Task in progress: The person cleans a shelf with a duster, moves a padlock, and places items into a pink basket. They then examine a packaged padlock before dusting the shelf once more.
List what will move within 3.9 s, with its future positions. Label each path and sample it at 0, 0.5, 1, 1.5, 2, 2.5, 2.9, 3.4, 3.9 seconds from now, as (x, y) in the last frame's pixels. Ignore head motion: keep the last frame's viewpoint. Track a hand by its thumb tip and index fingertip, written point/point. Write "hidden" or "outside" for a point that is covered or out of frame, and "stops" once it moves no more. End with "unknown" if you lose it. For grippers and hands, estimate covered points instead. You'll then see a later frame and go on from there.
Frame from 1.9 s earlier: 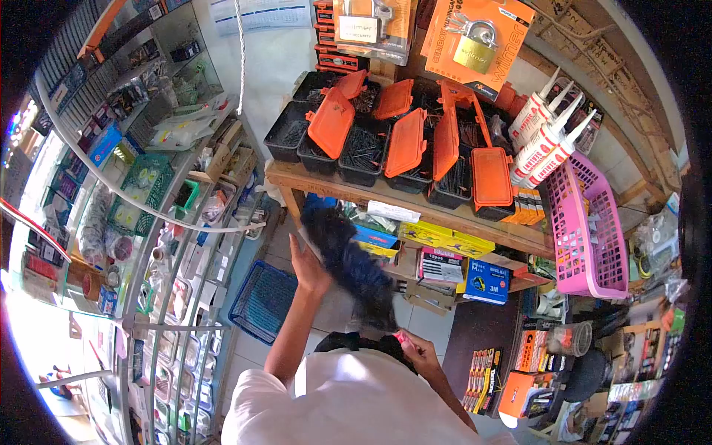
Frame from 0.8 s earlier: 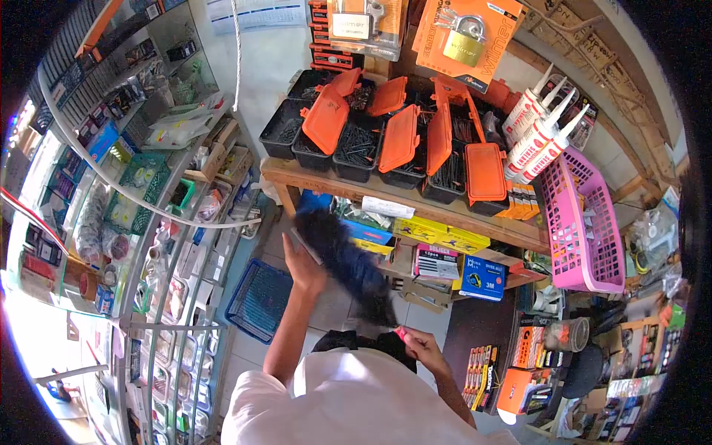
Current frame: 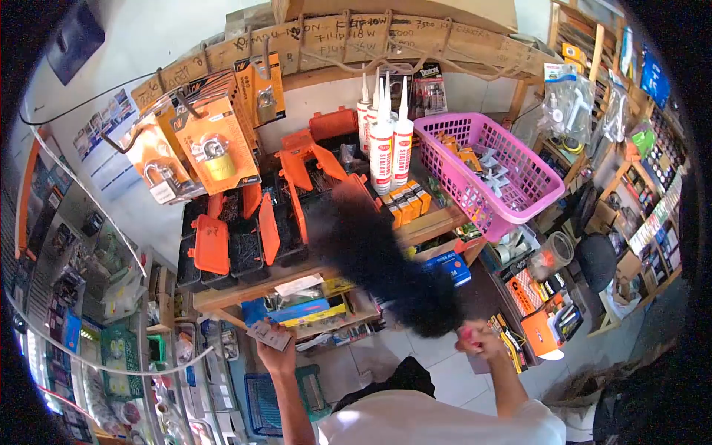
black feather duster with pink handle: (389, 273) (450, 214) (439, 199) stops
padlock in orange blister pack: (269, 334) (287, 328) (283, 323) (314, 292) (284, 104) (278, 129) (268, 94) (268, 87) (268, 87)
left hand: (257, 330)/(264, 318) (274, 327)/(282, 324) (275, 328)/(276, 321) (297, 295)/(304, 277) (220, 170)/(184, 116) (216, 137)/(186, 88) (220, 136)/(200, 97) (220, 137)/(207, 114) (228, 123)/(220, 100)
right hand: (476, 332)/(458, 332) (484, 263)/(474, 255) (481, 237)/(465, 243) (358, 332)/(346, 317) (333, 124)/(321, 160) (318, 138)/(308, 169) (289, 104)/(284, 123) (390, 192)/(402, 191) (466, 148)/(477, 150)

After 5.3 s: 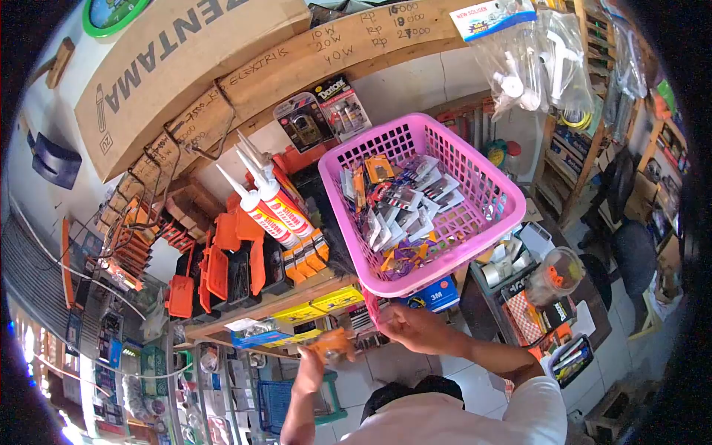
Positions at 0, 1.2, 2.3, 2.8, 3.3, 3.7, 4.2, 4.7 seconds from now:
black feather duster with pink handle: (337, 247) (338, 346) (308, 378) (304, 376) (302, 371) (304, 377) (299, 371) (305, 357)
padlock in orange blister pack: (332, 345) (286, 359) (251, 350) (252, 344) (248, 347) (243, 350) hidden hidden
left hand: (298, 345)/(345, 336) (264, 351)/(284, 333) (238, 356)/(251, 335) (241, 353)/(254, 333) (235, 356)/(252, 337) (233, 354)/(248, 334) (243, 350)/(259, 329) (246, 349)/(256, 335)
right hand: (381, 336)/(382, 321) (390, 390)/(390, 387) (371, 390)/(382, 394) (367, 388)/(380, 393) (368, 385)/(380, 391) (370, 388)/(383, 393) (365, 386)/(379, 394) (370, 380)/(383, 389)

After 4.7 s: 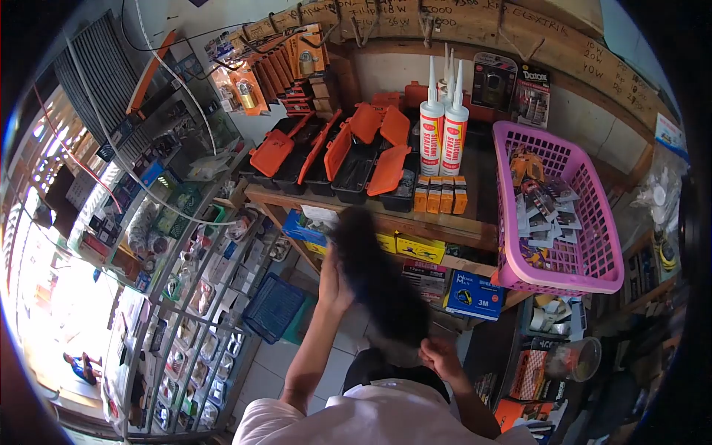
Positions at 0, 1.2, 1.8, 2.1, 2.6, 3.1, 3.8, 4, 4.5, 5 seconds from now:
black feather duster with pink handle: (385, 285) (370, 301) (366, 298) (369, 287) (461, 248) (477, 202) stops
padlock in orange blister pack: hidden hidden hidden hidden (317, 257) (350, 266) (336, 237) (322, 211) (241, 86) (253, 84)
left hand: (330, 242)/(349, 234) (322, 254)/(361, 237) (316, 252)/(347, 240) (332, 251)/(359, 239) (297, 248)/(316, 234) (338, 259)/(345, 252) (331, 226)/(336, 228) (316, 202)/(319, 199) (223, 153)/(227, 122) (219, 166)/(220, 135)
right hand: (422, 342)/(425, 357) (411, 344)/(417, 360) (407, 345)/(403, 363) (407, 335)/(407, 354) (460, 324)/(454, 325) (480, 252)/(481, 240) (361, 279)/(356, 270) (321, 234)/(329, 227) (235, 106)/(247, 100) (251, 96)/(257, 103)

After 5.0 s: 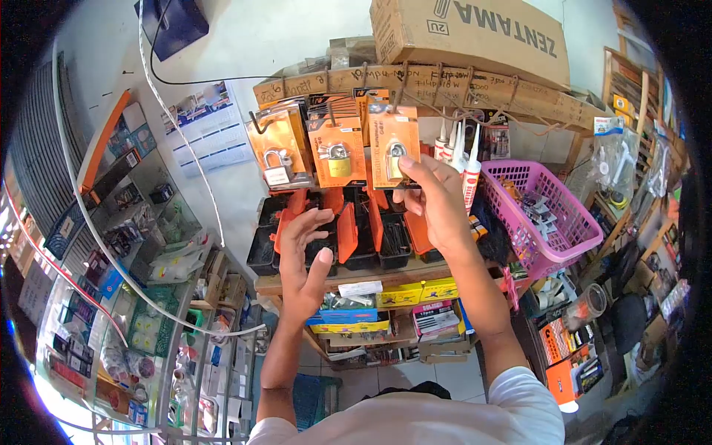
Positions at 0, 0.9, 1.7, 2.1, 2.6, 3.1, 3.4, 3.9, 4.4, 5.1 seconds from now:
black feather duster with pink handle: (494, 236) (494, 236) (494, 236) (494, 236) (491, 233) (490, 251) (490, 270) (394, 321) (389, 316) (403, 304)
padlock in orange blister pack: (394, 146) (372, 119) stops
padlock in orange blister pack: hidden hidden (524, 165) (485, 267) (441, 283) (409, 277) (393, 272) (369, 259) (365, 270) (359, 285)
left hand: (327, 250)/(310, 211) (389, 290)/(393, 257) (457, 296)/(466, 272) (460, 265)/(473, 259) (418, 257)/(449, 258) (377, 259)/(412, 254) (360, 258)/(395, 247) (342, 260)/(379, 242) (345, 264)/(381, 245) (350, 263)/(363, 247)
right hand: (406, 159)/(392, 168) (433, 204)/(437, 201) (530, 166)/(533, 167) (504, 265)/(501, 265) (503, 285)/(511, 273) (493, 301)/(487, 300) (479, 341)/(471, 337) (449, 355)/(458, 362) (446, 350)/(457, 357) (447, 346)/(454, 355)

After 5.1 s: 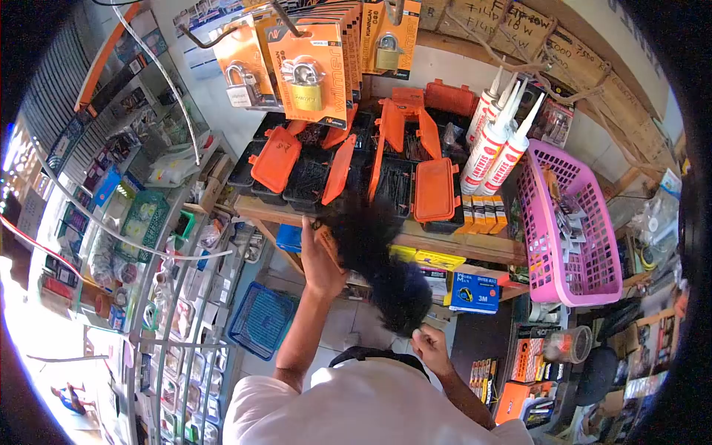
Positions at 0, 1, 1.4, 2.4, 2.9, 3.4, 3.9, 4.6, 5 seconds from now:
black feather duster with pink handle: (382, 270) (355, 287) (352, 287) (525, 237) (514, 223) stops
padlock in orange blister pack: (326, 245) (342, 230) (342, 230) (350, 244) (350, 250) (352, 254) (405, 214) (396, 81) (391, 37)
left hand: (319, 217)/(347, 197) (288, 227)/(336, 207) (284, 224)/(335, 200) (313, 219)/(354, 206) (312, 222)/(355, 213) (318, 224)/(352, 223) (389, 222)/(386, 177) (322, 199)/(293, 120) (353, 192)/(331, 119)
right hand: (412, 334)/(417, 345) (410, 336)/(420, 346) (409, 338)/(420, 348) (502, 298)/(495, 302) (504, 267)/(515, 258) (501, 285)/(530, 263) (415, 248)/(422, 239) (437, 104)/(401, 116) (410, 54)/(397, 71)

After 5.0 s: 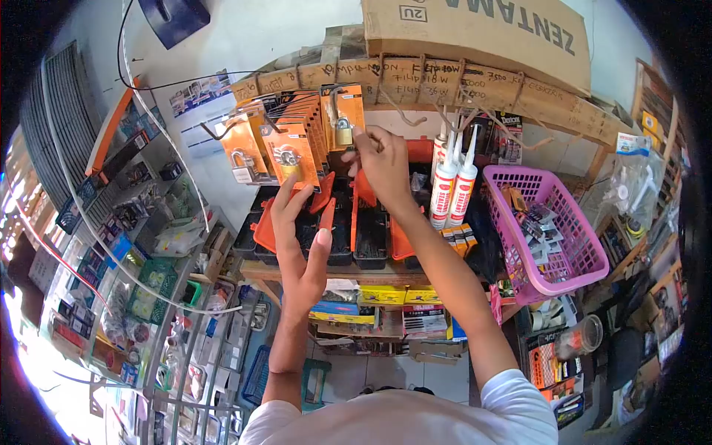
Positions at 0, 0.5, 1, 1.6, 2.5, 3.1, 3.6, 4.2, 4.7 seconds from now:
black feather duster with pink handle: (485, 243) (485, 243) (485, 243) (485, 243) (485, 251) (401, 302) (397, 303) (374, 308) (394, 295)
padlock in orange blister pack: hidden (529, 200) (512, 201) (529, 202) (443, 277) hidden hidden (371, 238) (350, 252)
left hand: (324, 228)/(306, 186) (351, 244)/(331, 197) (389, 258)/(371, 211) (427, 275)/(430, 246) (415, 257)/(451, 264) (378, 252)/(408, 241) (371, 252)/(396, 238) (342, 243)/(371, 232) (334, 246)/(368, 230)
right hand: (356, 129)/(351, 143) (403, 221)/(427, 210) (507, 198)/(514, 200) (538, 223)/(535, 230) (492, 284)/(484, 292) (436, 366)/(432, 370) (426, 375)/(425, 373) (422, 368)/(423, 371) (418, 369)/(418, 370)

